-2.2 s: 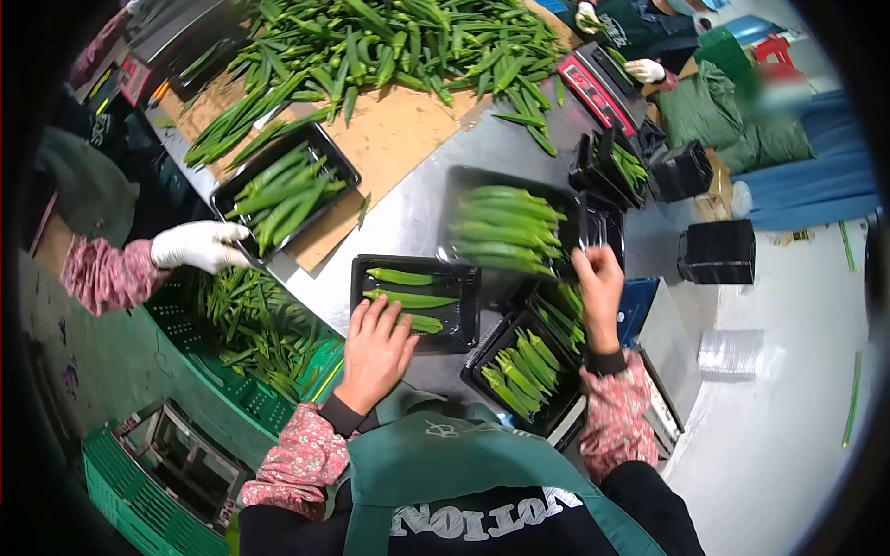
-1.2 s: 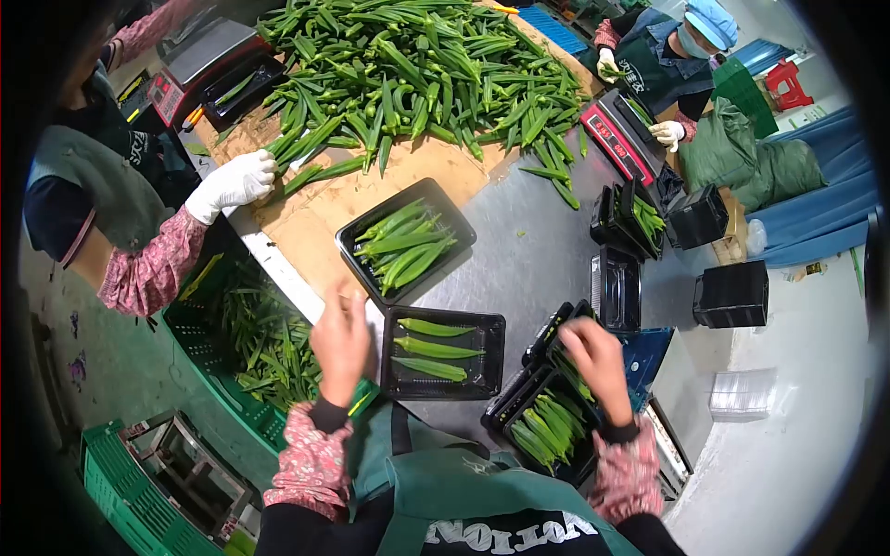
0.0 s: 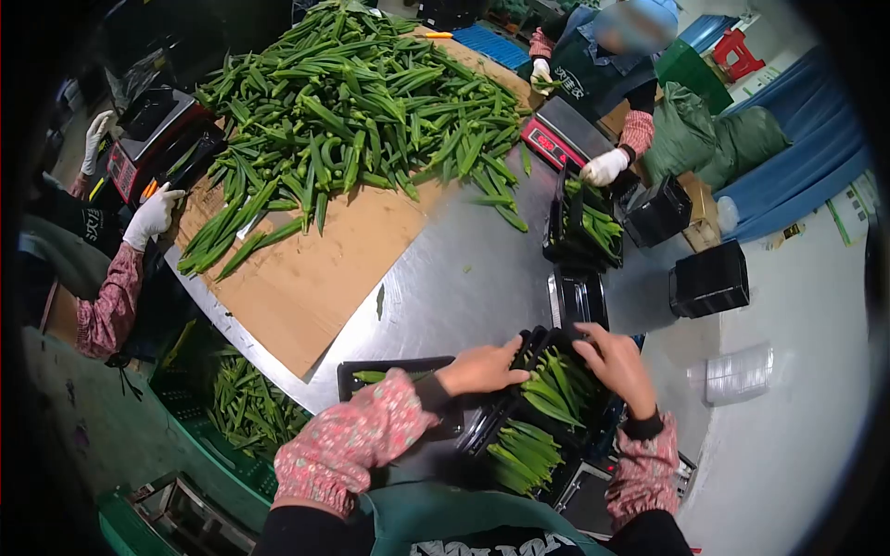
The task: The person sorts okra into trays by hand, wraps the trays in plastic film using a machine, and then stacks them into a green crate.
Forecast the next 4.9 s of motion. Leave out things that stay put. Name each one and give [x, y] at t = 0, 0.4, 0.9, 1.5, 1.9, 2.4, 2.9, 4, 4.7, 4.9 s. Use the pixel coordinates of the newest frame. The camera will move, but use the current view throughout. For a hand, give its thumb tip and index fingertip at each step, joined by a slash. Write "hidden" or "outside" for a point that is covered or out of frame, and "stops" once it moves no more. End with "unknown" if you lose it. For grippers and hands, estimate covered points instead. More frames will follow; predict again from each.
black tray filled with okra: [562, 385] [537, 388] stops
black plastic tray with okra: [394, 389] [394, 389] [400, 396] [403, 371] [402, 363] stops
small bunch of okra pods: hidden [497, 171] [487, 192] [425, 267] [395, 379] [395, 379] [395, 379] hidden hidden hidden
green okra pod: [494, 202] [494, 202] [494, 202] [494, 202] [494, 202] [491, 241] [415, 352] [378, 367] [376, 333] hidden
handful of okra pods: hidden hidden hidden hidden hidden hidden hidden hidden [376, 137] [395, 166]
left hand: [522, 371]/[518, 338] [358, 341]/[360, 332] [348, 401]/[335, 379] [353, 382]/[345, 373] [360, 386]/[348, 367] [372, 401]/[365, 391] [381, 386]/[368, 366] [372, 407]/[366, 392] [313, 226]/[311, 227] [313, 133]/[326, 107]
right hand: [579, 345]/[582, 329] [497, 192]/[510, 187] [486, 209]/[501, 197] [435, 290]/[428, 260] [407, 323]/[403, 302] [488, 241]/[495, 240] [425, 331]/[414, 338] [414, 356]/[427, 343] [374, 155]/[387, 138] [395, 183]/[405, 166]

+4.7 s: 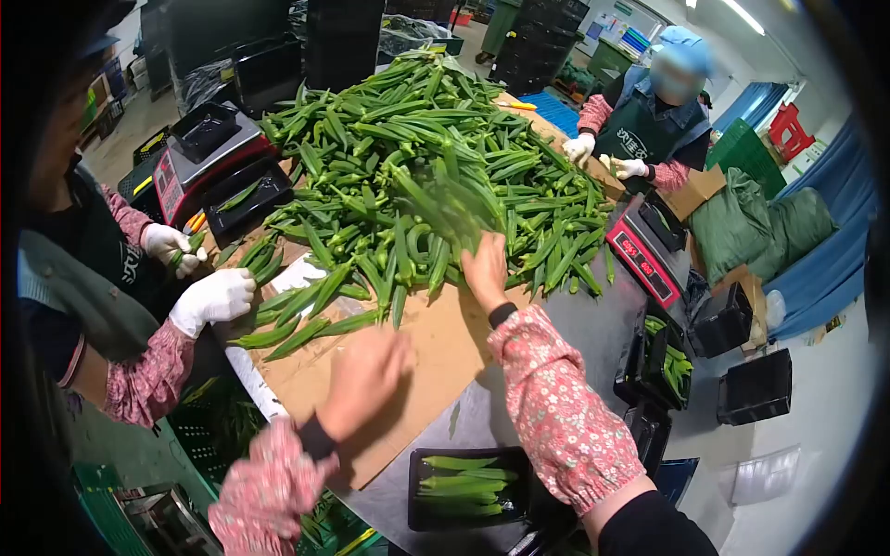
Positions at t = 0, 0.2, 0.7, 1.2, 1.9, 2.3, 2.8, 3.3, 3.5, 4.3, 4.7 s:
black plastic tray with okra: [469, 488] [469, 488] [469, 488] [469, 488] [469, 488] [469, 488] [469, 484] [465, 497] [464, 498] outside outside
green okra pod: hidden hidden [425, 268] [509, 507] outside outside outside outside outside hidden hidden
handful of okra pods: [470, 231] [486, 268] [487, 205] [534, 384] [491, 466] [506, 459] [528, 464] [516, 471] [475, 492] outside [499, 500]
left hand: [403, 347]/[398, 346] [405, 220]/[425, 192] [414, 273]/[411, 255] [477, 503]/[492, 487] [431, 514]/[429, 501] [457, 510]/[445, 496] [423, 513]/[416, 494] [409, 519]/[410, 497] [411, 518]/[413, 497] outside/[446, 517] [441, 550]/[428, 503]
right hand: [466, 252]/[482, 234] [485, 289]/[496, 268] [489, 218]/[501, 207] [537, 394]/[520, 383] [499, 474]/[502, 459] [502, 475]/[508, 459] [522, 465]/[521, 466] [513, 484]/[513, 469] [488, 492]/[485, 483] [483, 555]/[476, 553] [499, 513]/[496, 494]

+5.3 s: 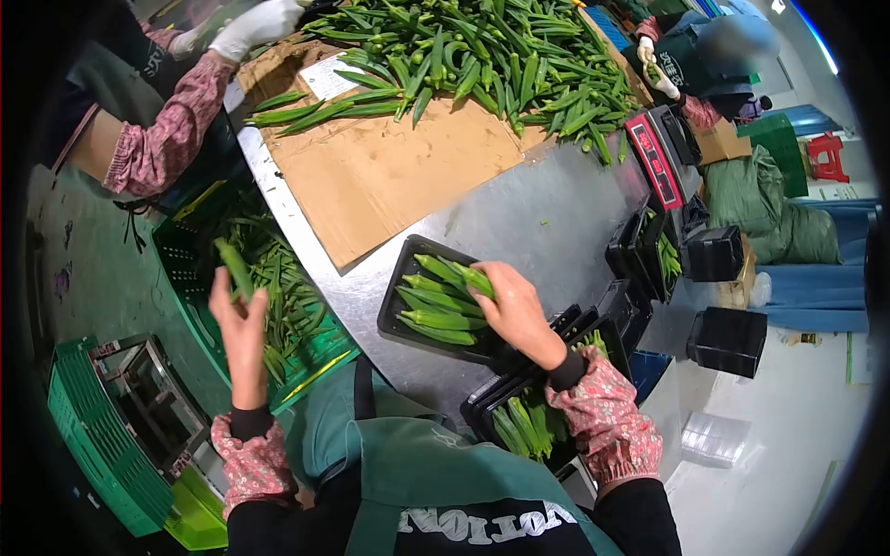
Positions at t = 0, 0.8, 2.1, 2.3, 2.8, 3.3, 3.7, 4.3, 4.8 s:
black plastic tray with okra: [444, 299] [453, 299] [336, 144] stops
stack of empty black trays: [624, 313] [624, 313] [624, 313] [624, 313] [624, 313] [624, 313] [629, 323] [622, 241] [584, 217]
handful of okra pods: [473, 279] [523, 274] hidden hidden hidden hidden hidden hidden hidden
left hand: [253, 290]/[224, 268] [398, 316]/[397, 284] [279, 181]/[278, 170] [266, 168]/[267, 162] [448, 251]/[453, 254] [476, 269]/[478, 273] [548, 380]/[555, 342] [538, 408]/[543, 365] [515, 403]/[518, 376]
right hand: [477, 292]/[479, 269] [518, 289]/[525, 273] [454, 157]/[451, 151] [591, 195]/[583, 195] [646, 227]/[645, 225] [672, 286]/[671, 288] [637, 286]/[640, 294] [591, 266]/[605, 267] [570, 225]/[571, 226]

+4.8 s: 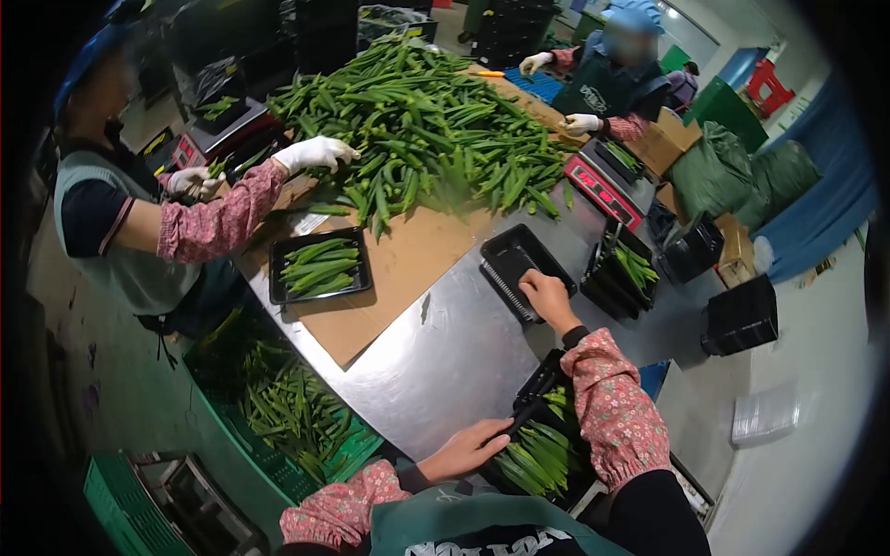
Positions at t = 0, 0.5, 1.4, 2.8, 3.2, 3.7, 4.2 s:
stack of empty black trays: [527, 271] [524, 273] [549, 263] stops
black plastic tray: hidden [526, 270] [451, 361] [457, 370] stops
small bunch of okra pods: hidden hidden hidden [469, 187] [424, 185] [437, 180] [371, 267]
handful of okra pods: hidden hidden hidden [521, 187] [499, 184] [473, 151] [456, 207]
left hand: [506, 442]/[508, 421] [456, 368]/[460, 362] [427, 399]/[425, 391] [470, 195]/[472, 195] [441, 187]/[439, 196] [447, 183]/[451, 186] [370, 252]/[368, 247]
right hand: [521, 283]/[524, 283] [518, 286]/[521, 287] [454, 245]/[458, 241] [517, 182]/[515, 185] [493, 185]/[494, 187] [466, 163]/[478, 159] [450, 233]/[448, 227]

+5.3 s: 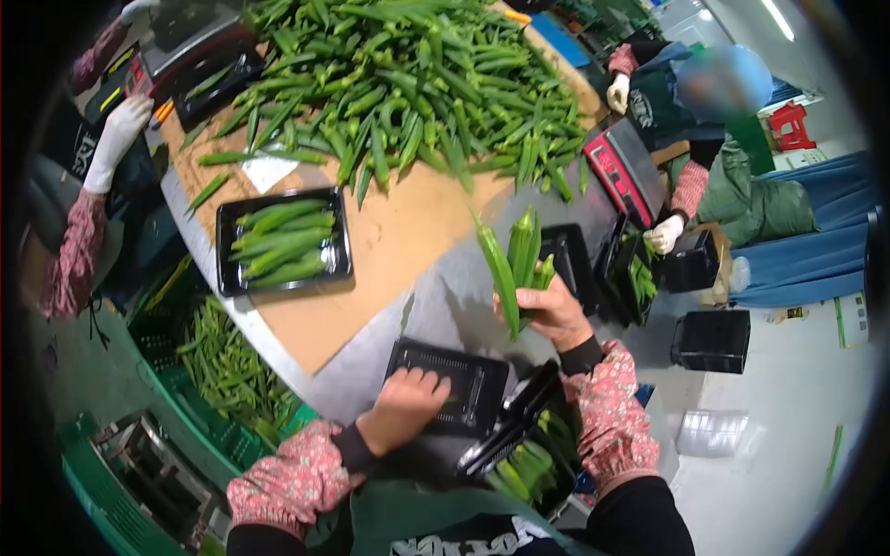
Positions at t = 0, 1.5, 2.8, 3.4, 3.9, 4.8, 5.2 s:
handful of okra pods: [516, 267] [431, 385] stops
long green okra pod: hidden hidden hidden hidden hidden [384, 206] [365, 237]
green okra pod: hidden hidden hidden hidden hidden [406, 222] [387, 245]
small bunch of okra pods: hidden hidden hidden hidden hidden [437, 126] [463, 214]
left hand: [436, 407]/[443, 386] [384, 398]/[398, 370] [417, 330]/[421, 318] [429, 255]/[432, 251] [434, 258]/[438, 259] [398, 211]/[409, 208] [380, 257]/[388, 250]
right hand: [518, 293]/[502, 274] [458, 412]/[467, 404] [488, 192]/[491, 187] [453, 153]/[465, 148] [455, 178]/[464, 151] [426, 152]/[428, 121] [480, 230]/[474, 211]

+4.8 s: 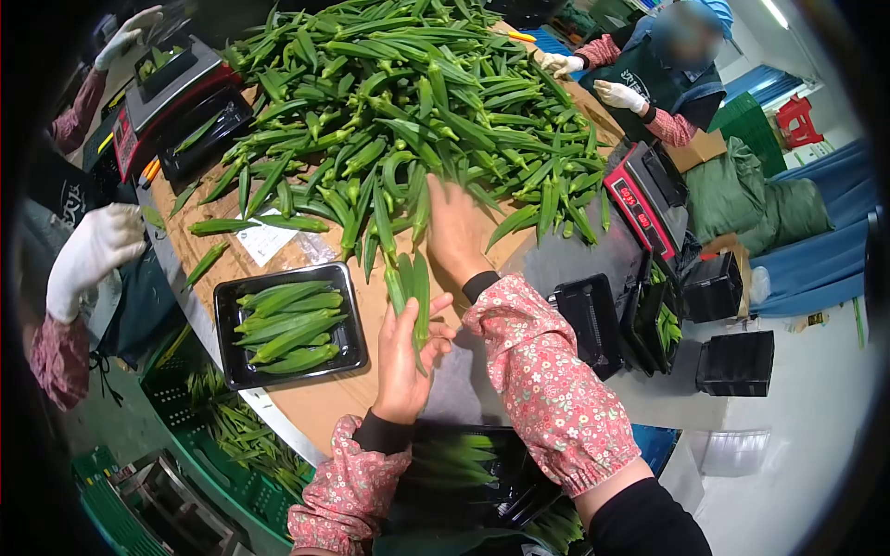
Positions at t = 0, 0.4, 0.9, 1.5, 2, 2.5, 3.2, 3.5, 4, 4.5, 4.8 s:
long green okra pod: [395, 286] [374, 335] [357, 446] [380, 495] [425, 469] [370, 495] [485, 452] [517, 477] [456, 480] stops
green okra pod: [420, 299] [401, 332] [377, 411] [401, 455] [504, 465] [456, 465] [462, 475] hidden hidden hidden hidden
small bunch of okra pods: [448, 181] [483, 290] [514, 403] [467, 485] [473, 501] hidden hidden hidden hidden hidden hidden
slender green okra pod: hidden hidden [449, 389] [449, 389] [449, 389] [449, 389] [449, 389] [449, 389] [443, 381] [489, 372] [497, 423]
left hand: [411, 299]/[423, 289] [394, 361]/[403, 347] [390, 464]/[389, 443] [407, 512]/[400, 481] [443, 483]/[444, 459] [363, 490]/[389, 472] [390, 490]/[381, 472] [413, 498]/[397, 475] [401, 498]/[395, 462] [394, 505]/[391, 469] [393, 495]/[392, 464]
right hand: [437, 212]/[437, 176] [504, 309]/[495, 284] [535, 427]/[526, 404] [518, 483]/[519, 469] [536, 471]/[532, 461] [478, 482]/[477, 464] [502, 469]/[505, 449] [543, 481]/[549, 474] [448, 437]/[454, 416] [490, 417]/[491, 400] [501, 466]/[496, 455]

